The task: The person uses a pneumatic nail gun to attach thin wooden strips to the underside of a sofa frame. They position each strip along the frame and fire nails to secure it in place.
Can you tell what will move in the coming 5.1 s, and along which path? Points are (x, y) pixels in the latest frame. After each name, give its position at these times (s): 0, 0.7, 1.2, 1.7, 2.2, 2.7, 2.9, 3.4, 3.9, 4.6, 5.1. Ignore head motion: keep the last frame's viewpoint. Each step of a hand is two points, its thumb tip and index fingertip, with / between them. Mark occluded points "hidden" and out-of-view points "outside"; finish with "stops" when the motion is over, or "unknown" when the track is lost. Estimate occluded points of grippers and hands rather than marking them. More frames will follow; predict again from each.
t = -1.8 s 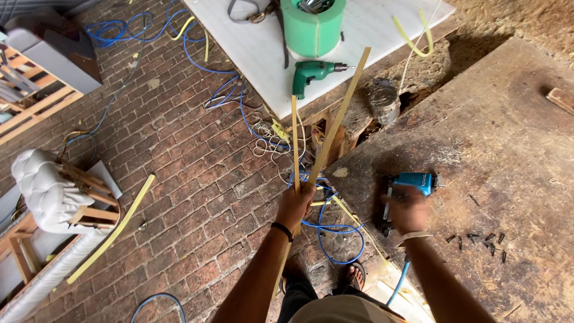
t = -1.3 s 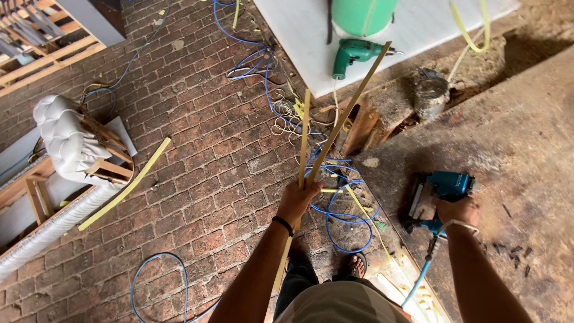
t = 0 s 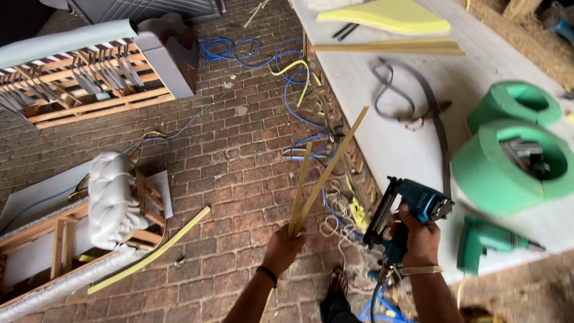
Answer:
blue pneumatic nail gun: (413, 206) (366, 68) (358, 23) (367, 14) (369, 15) (371, 20) (370, 24) (378, 29) stops
small bunch of thin wooden strips: (303, 206) (296, 119) (313, 62) (345, 23) (343, 48) (348, 49) (349, 47) (352, 50) (351, 53) (350, 52) (346, 56)
large bundle of thin wooden strips: (390, 47) (390, 47) (390, 47) (390, 47) (376, 45) (375, 48) (375, 45) (375, 47) (374, 49) (375, 45) (371, 49)
left hand: (304, 236)/(303, 231) (293, 136)/(294, 135) (309, 74)/(308, 76) (342, 30)/(343, 19) (340, 66)/(342, 66) (343, 65)/(342, 67) (345, 58)/(347, 58) (349, 73)/(348, 69) (347, 66)/(347, 65) (349, 68)/(351, 66) (345, 70)/(340, 75)
right hand: (403, 207)/(402, 208) (364, 116)/(367, 119) (360, 80)/(363, 83) (361, 69)/(368, 74) (359, 71)/(365, 75) (360, 76)/(366, 79) (359, 79)/(365, 83) (367, 83)/(372, 87) stops

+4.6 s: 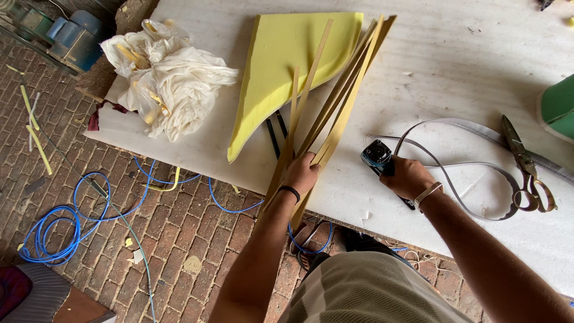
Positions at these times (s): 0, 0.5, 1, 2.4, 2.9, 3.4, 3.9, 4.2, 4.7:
blue pneumatic nail gun: (378, 159) (375, 157) (373, 157) (271, 263) outside outside outside outside outside
small bunch of thin wooden strips: (291, 139) (288, 143) (286, 147) (198, 320) outside outside outside outside outside
large bundle of thin wooden strips: (334, 121) (329, 127) (328, 131) (279, 216) hidden hidden hidden hidden hidden
left hand: (319, 163)/(314, 155) (314, 167)/(310, 173) (319, 180)/(307, 173) outside outside outside outside outside outside
right hand: (383, 178)/(390, 170) (380, 177)/(387, 168) (378, 176)/(385, 169) (281, 282)/(290, 276) outside outside outside outside outside

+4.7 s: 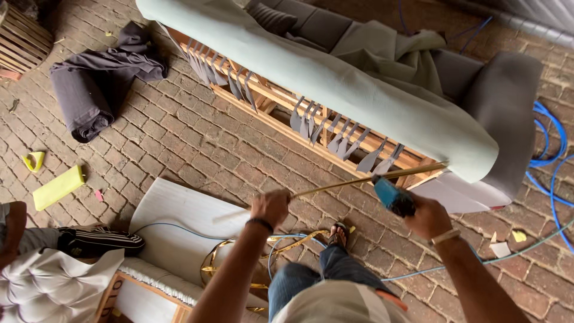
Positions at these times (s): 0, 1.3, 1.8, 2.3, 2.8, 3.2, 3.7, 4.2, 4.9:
blue pneumatic nail gun: (394, 196) (354, 204) (349, 193) (353, 193) (352, 185) (357, 186) stops
small bunch of thin wooden strips: (327, 188) (338, 148) (336, 143) (331, 138) (330, 138) (328, 135) (323, 138) (332, 130) (334, 134)
left hand: (288, 196)/(288, 200) (294, 125)/(302, 122) (293, 117)/(295, 111) (294, 116)/(294, 114) (296, 117)/(297, 114) (297, 120)/(295, 111) (314, 133)/(316, 125) (326, 128)/(328, 123) (328, 132)/(328, 129)
right hand: (404, 212)/(395, 188) (356, 216)/(360, 201) (352, 200)/(353, 184) (355, 201)/(359, 186) (353, 195)/(358, 180) (358, 196)/(363, 181) stops

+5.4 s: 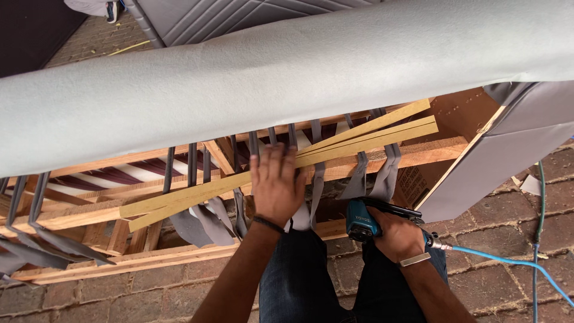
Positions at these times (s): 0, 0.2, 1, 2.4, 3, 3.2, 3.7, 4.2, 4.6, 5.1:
blue pneumatic nail gun: (364, 219) (364, 220) (538, 197) (525, 165) (527, 165) (539, 158) (528, 165) (515, 167) (472, 170) (455, 172)
small bunch of thin wooden strips: (283, 164) (277, 168) (324, 237) stops
single thin wooden strip: hidden hidden (259, 187) (256, 158) (259, 172) (244, 163) (252, 157) (260, 153) (274, 149) (296, 136)
left hand: (305, 166)/(292, 144) (323, 162)/(313, 149) (318, 177)/(333, 159) (432, 122)/(464, 96) (432, 122)/(456, 102) (415, 123)/(434, 103) (385, 127)/(403, 107) (373, 135)/(394, 118) (335, 145)/(353, 129) (315, 139)/(328, 128)
right hand: (372, 238)/(369, 205) (372, 236)/(368, 205) (498, 196)/(527, 189) (485, 177)/(506, 163) (486, 177)/(504, 160) (491, 173)/(510, 156) (485, 177)/(501, 164) (469, 178)/(491, 164) (442, 182)/(457, 171) (426, 184)/(432, 186)

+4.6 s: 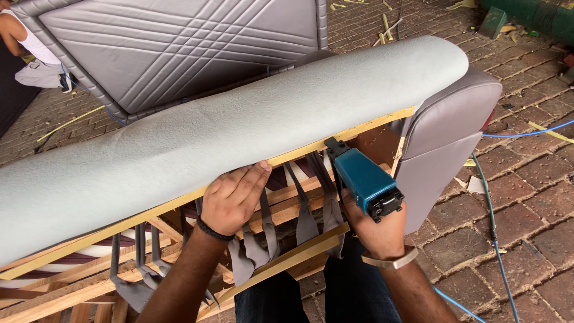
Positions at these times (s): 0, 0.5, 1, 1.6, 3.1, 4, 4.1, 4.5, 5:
blue pneumatic nail gun: (364, 180) (357, 184) (345, 186) (330, 192) (232, 214) (212, 220) (209, 223) (176, 235) (151, 245)
single thin wooden strip: (206, 190) (226, 177) (252, 165) (273, 156) (267, 147) (262, 151) (262, 151) (260, 151) (249, 157)
left hand: (258, 179)/(267, 164) (242, 176)/(249, 167) (237, 176)/(242, 167) (217, 178)/(222, 170) (134, 195)/(136, 192) (99, 208)/(102, 204) (100, 207)/(104, 204) (102, 208)/(109, 203) (80, 218)/(81, 214)
right hand: (346, 194)/(355, 183) (339, 197)/(343, 198) (330, 198)/(338, 202) (318, 200)/(324, 210) (223, 227)/(229, 207) (198, 251)/(205, 242) (192, 254)/(201, 245) (165, 265)/(168, 246) (142, 274)/(146, 246)

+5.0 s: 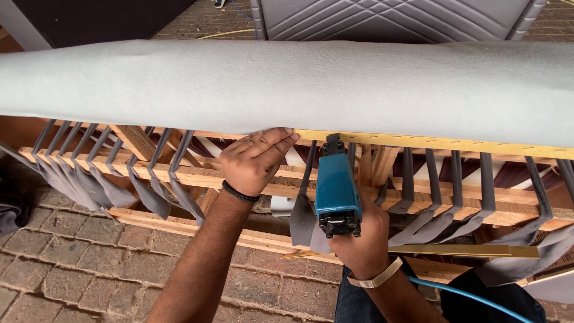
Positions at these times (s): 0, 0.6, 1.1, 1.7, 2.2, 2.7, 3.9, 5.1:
blue pneumatic nail gun: (336, 190) (306, 184) (286, 182) (298, 181) (388, 205) (392, 204) (492, 231) (535, 232)
left hand: (287, 139)/(293, 136) (238, 95)/(240, 74) (228, 71)/(231, 77) (223, 71)/(233, 77) (189, 75)/(202, 75) (318, 190)/(321, 184) (407, 201)/(396, 194) (427, 201)/(416, 199)
right hand: (319, 212)/(333, 189) (303, 209)/(311, 179) (281, 206)/(292, 173) (291, 209)/(307, 175) (360, 224)/(374, 218) (374, 227)/(387, 202) (447, 242)/(458, 239) (490, 248)/(501, 249)

